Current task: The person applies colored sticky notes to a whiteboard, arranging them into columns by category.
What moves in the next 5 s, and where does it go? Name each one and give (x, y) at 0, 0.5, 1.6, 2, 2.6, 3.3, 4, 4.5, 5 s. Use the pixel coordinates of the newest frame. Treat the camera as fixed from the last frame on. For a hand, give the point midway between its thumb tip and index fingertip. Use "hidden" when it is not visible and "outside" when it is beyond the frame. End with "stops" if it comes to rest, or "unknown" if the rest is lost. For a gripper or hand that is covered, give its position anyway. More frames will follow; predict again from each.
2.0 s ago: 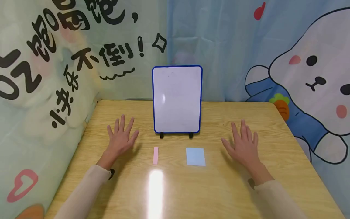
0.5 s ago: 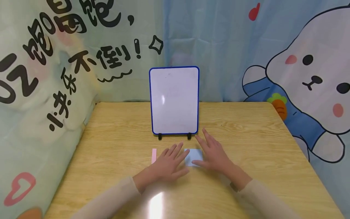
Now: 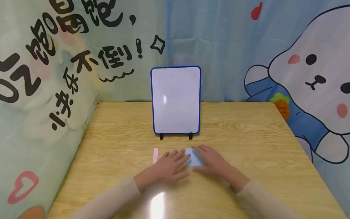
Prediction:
light blue square sticky note: (194, 158) (194, 158) (192, 153) (193, 155) (193, 155) (193, 152) (195, 150) (195, 147) (195, 145)
left hand: (200, 159) (201, 163) (199, 167) (200, 167) stops
right hand: (203, 153) (204, 156) (205, 154) (205, 157) (206, 159) (207, 153) (209, 146) (210, 141) (210, 139)

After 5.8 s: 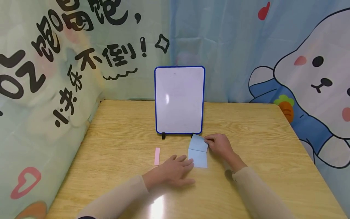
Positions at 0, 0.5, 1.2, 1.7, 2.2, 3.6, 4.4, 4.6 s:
light blue square sticky note: (199, 143) (200, 141) (206, 129) (205, 120) (200, 113) (167, 87) (167, 91) (168, 91)
right hand: (214, 137) (216, 136) (224, 128) (222, 120) (217, 112) (186, 89) (184, 95) (183, 96)

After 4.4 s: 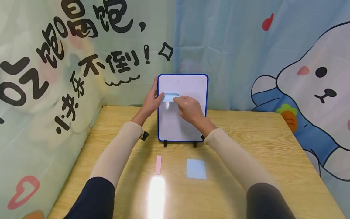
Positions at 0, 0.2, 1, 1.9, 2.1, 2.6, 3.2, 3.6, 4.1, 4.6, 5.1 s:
left hand: (173, 86) (173, 86) (173, 86) (173, 85) (173, 86) (173, 86) (169, 93) (164, 111) (160, 126) (160, 132) unknown
right hand: (186, 101) (186, 102) (176, 100) (184, 100) (186, 100) (189, 104) (205, 109) (223, 119) (236, 128) (236, 134) (235, 137)

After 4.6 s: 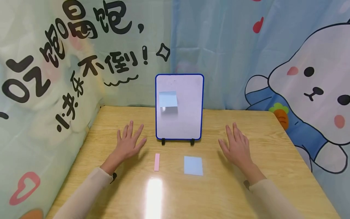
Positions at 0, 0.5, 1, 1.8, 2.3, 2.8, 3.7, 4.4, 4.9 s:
right hand: (231, 131) (230, 134) (229, 136) (228, 139) (228, 140) (216, 148) (204, 163) stops

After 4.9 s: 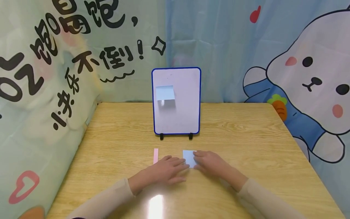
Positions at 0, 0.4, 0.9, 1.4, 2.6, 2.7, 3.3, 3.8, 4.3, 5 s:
light blue square sticky note: (190, 159) (190, 158) (190, 156) (191, 154) (193, 148) (193, 148) (193, 146) (196, 142) (196, 138) (193, 130)
right hand: (204, 159) (204, 159) (205, 155) (205, 151) (207, 142) (207, 142) (208, 140) (211, 136) (212, 134) (209, 127)

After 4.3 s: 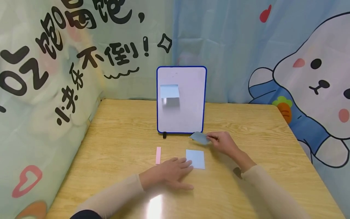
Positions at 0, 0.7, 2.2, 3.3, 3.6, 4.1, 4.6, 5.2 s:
light blue square sticky note: (200, 138) (197, 130) (170, 105) (170, 109) (170, 110) (170, 111) (170, 113) (168, 117)
right hand: (216, 135) (213, 128) (189, 106) (186, 112) (186, 113) (185, 114) (185, 115) (180, 115)

